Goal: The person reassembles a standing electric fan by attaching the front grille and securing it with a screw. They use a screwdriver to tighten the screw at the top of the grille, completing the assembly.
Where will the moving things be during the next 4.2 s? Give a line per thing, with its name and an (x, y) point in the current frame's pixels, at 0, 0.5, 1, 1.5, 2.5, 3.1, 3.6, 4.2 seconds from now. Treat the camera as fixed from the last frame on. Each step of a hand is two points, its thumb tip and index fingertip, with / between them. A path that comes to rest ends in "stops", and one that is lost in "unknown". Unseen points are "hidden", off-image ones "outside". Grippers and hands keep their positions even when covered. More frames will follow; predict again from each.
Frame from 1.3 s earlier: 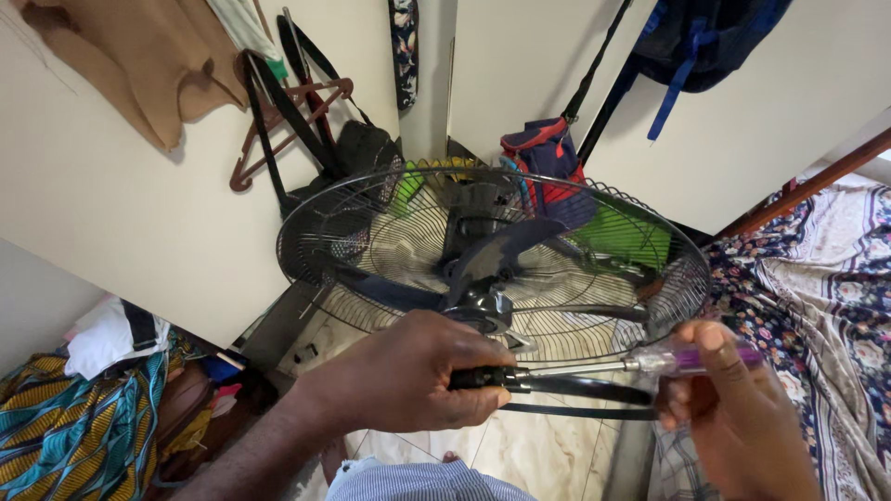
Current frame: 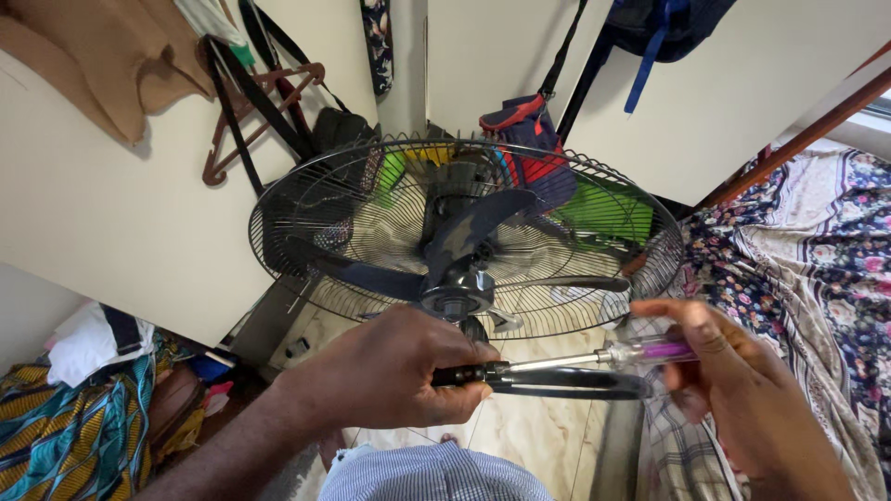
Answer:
purple-handled screwdriver: (620, 354) (606, 353) (608, 355) (614, 347) (604, 355) (607, 350) (576, 365) (534, 415)
black plastic fan grille ring: (540, 381) (536, 371) (530, 372) (531, 373) (530, 369) (520, 368) (489, 385) (423, 430)
left hand: (477, 397)/(491, 365) (468, 392)/(483, 366) (469, 389)/(485, 353) (473, 387)/(489, 351) (469, 384)/(485, 348) (457, 392)/(471, 356) (424, 400)/(444, 361) (359, 435)/(393, 391)
right hand: (692, 320)/(659, 299) (684, 325)/(664, 296) (681, 350)/(667, 316) (687, 318)/(667, 302) (669, 335)/(655, 310) (670, 341)/(665, 313) (650, 352)/(637, 332) (617, 429)/(620, 399)

